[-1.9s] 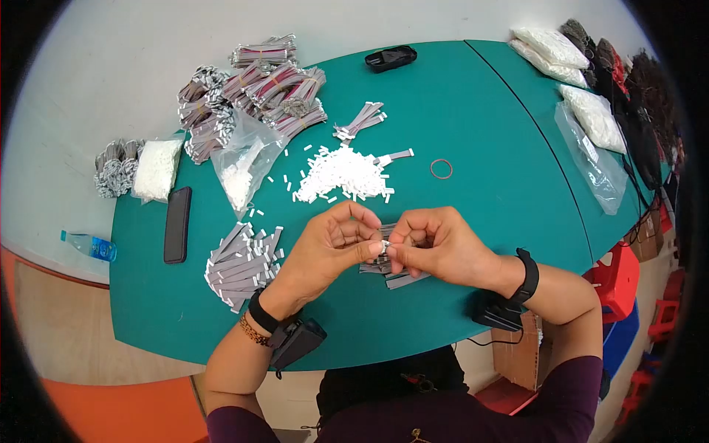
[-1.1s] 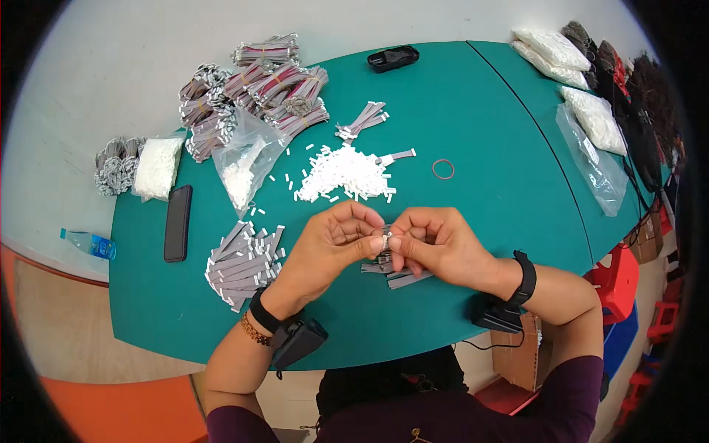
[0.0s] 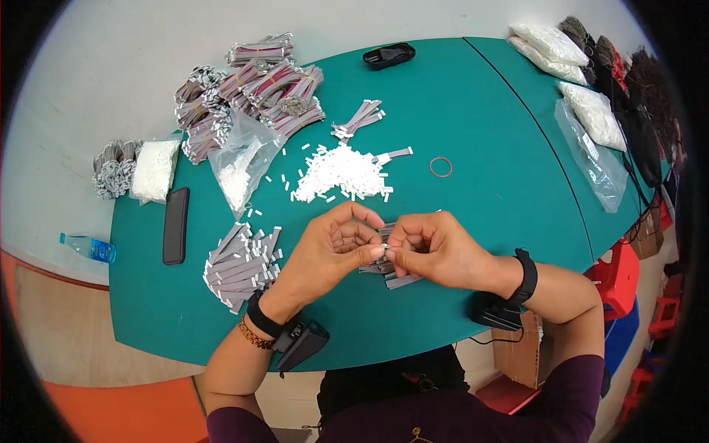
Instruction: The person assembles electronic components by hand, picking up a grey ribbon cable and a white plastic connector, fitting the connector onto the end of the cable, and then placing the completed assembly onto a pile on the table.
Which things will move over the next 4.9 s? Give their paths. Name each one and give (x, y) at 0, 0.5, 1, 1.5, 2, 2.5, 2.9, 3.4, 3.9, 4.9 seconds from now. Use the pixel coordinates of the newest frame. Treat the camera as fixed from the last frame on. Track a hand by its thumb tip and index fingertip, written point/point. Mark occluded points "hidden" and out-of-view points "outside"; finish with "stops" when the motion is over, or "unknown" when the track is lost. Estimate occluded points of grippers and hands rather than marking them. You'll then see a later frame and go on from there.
grey ribbon cable: (389, 247) (388, 237) (386, 240) (385, 241) (387, 234) (387, 232) (386, 236) (386, 238) (398, 264) (404, 264)
white plastic connector: (384, 247) (384, 237) (381, 235) (380, 237) (385, 231) (385, 230) (385, 229) (385, 228) (381, 234) (382, 236)
left hand: (384, 250)/(379, 227) (383, 245)/(383, 226) (380, 244)/(381, 230) (380, 246)/(381, 234) (380, 240)/(379, 231) (380, 237)/(383, 231) (379, 229)/(382, 225) (380, 232)/(380, 240) stops
right hand: (391, 253)/(398, 260) (393, 244)/(397, 250) (393, 236)/(393, 246) (394, 235)/(391, 243) (395, 239)/(394, 240) (394, 240)/(396, 240) (395, 236)/(397, 237) (396, 233)/(396, 241) (397, 242)/(396, 248) (395, 240)/(394, 247)

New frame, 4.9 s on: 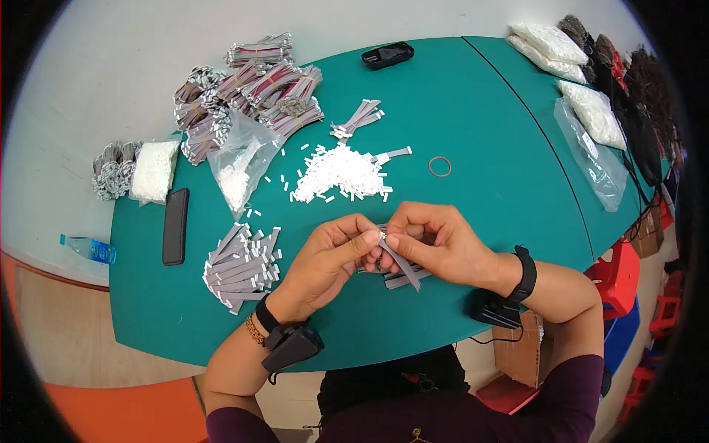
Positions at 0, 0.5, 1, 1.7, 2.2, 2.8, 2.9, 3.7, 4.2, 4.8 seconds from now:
grey ribbon cable: (403, 264) (402, 263) (403, 265) (407, 258) (392, 251) (383, 240) (382, 243) (407, 204) (396, 237) (380, 219)
left hand: (375, 231)/(383, 243) (375, 231)/(381, 244) (376, 234)/(381, 245) (378, 235)/(375, 241) (383, 241)/(377, 246) (376, 235)/(369, 243) (375, 234)/(369, 242) (399, 253)/(394, 232) (376, 223)/(384, 215) (378, 226)/(380, 221)
right hand: (394, 240)/(393, 247) (394, 242)/(393, 249) (394, 242)/(396, 251) (392, 238)/(391, 246) (392, 243)/(393, 251) (391, 246)/(402, 258) (390, 252)/(407, 265) (415, 182)/(412, 193) (391, 223)/(386, 242) (387, 234)/(387, 237)

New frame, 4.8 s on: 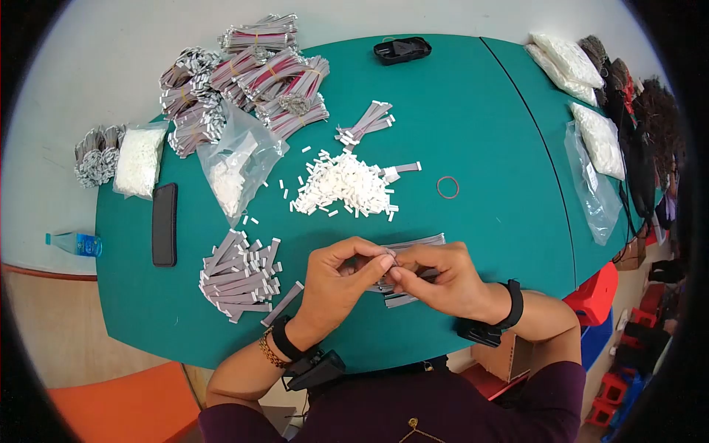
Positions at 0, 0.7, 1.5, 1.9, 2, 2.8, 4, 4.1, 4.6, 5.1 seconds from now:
grey ribbon cable: (391, 256) (393, 252) (394, 251) (392, 252) (392, 252) (392, 252) (392, 255) (393, 255) (407, 248) (399, 254)
left hand: (389, 263)/(391, 258) (388, 260)/(390, 255) (385, 259)/(389, 252) (383, 258)/(387, 251) (383, 258)/(386, 252) (383, 258)/(388, 248) (329, 221)/(328, 212) (331, 219)/(330, 212) (392, 274)/(393, 267) (387, 271)/(387, 259)
right hand: (397, 272)/(396, 273) (400, 262)/(394, 267) (396, 263)/(393, 272) (397, 264)/(388, 272) (395, 264)/(387, 272) (397, 259)/(391, 268) (401, 260)/(394, 267) (402, 260)/(395, 267) (416, 253)/(405, 258) (409, 259)/(398, 264)

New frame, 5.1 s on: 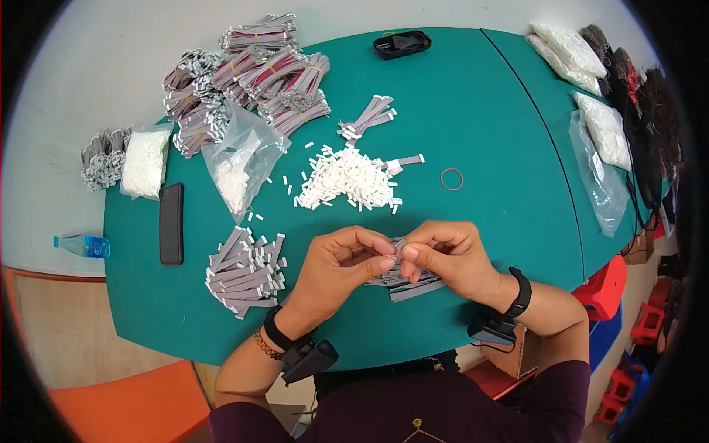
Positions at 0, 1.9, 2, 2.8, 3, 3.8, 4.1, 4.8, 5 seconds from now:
grey ribbon cable: (401, 246) (395, 257) stops
right hand: (411, 251)/(401, 256) (403, 263)/(398, 266) (402, 262)/(398, 267) stops

